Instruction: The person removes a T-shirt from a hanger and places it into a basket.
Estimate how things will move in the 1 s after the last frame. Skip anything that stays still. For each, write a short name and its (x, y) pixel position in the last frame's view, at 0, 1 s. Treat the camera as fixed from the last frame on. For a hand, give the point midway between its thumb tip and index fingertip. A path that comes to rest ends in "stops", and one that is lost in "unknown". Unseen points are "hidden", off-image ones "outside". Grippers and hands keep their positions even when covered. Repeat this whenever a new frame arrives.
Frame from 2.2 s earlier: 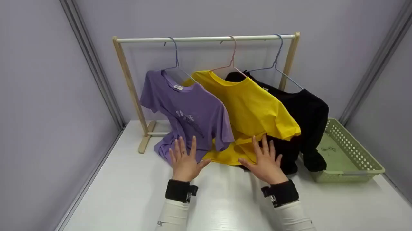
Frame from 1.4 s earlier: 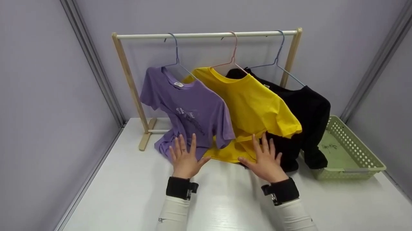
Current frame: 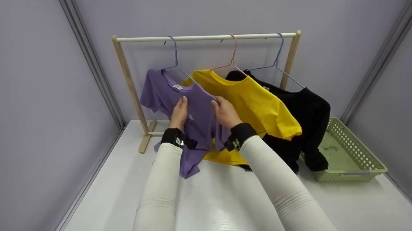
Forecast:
purple T-shirt: (192, 117) (211, 121)
blue wire hanger: (176, 65) (206, 54)
left hand: (184, 97) (188, 86)
right hand: (212, 101) (257, 99)

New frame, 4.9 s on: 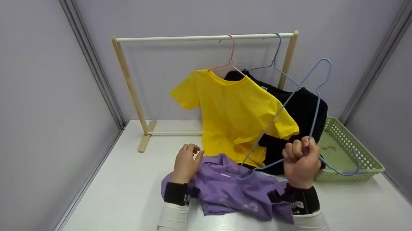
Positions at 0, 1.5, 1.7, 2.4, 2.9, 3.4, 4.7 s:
purple T-shirt: (230, 187) (230, 187) (230, 187) (227, 186) (222, 192) (231, 173) (358, 108)
blue wire hanger: (299, 132) (259, 123) (234, 112) (172, 102) (161, 107) (159, 109) (136, 70)
left hand: (203, 151) (230, 161) (215, 152) (178, 142) (174, 143) (172, 142) (151, 94)
right hand: (307, 142) (269, 139) (253, 145) (218, 181) (227, 191) (245, 165) (382, 98)

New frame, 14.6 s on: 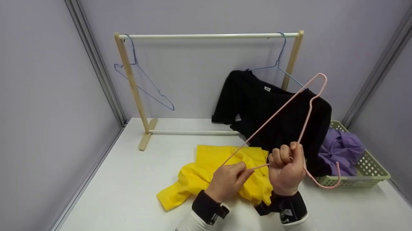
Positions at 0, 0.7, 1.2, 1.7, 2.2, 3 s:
yellow T-shirt: (218, 172) (218, 172) (218, 172) (226, 175) (227, 171) (251, 158)
pink wire hanger: (285, 139) (253, 121) (213, 109) (210, 108) (208, 108) (201, 107)
left hand: (248, 172) (229, 160) (208, 151) (205, 150) (204, 149) (204, 145)
right hand: (296, 146) (260, 137) (231, 162) (225, 177) (235, 162) (266, 141)

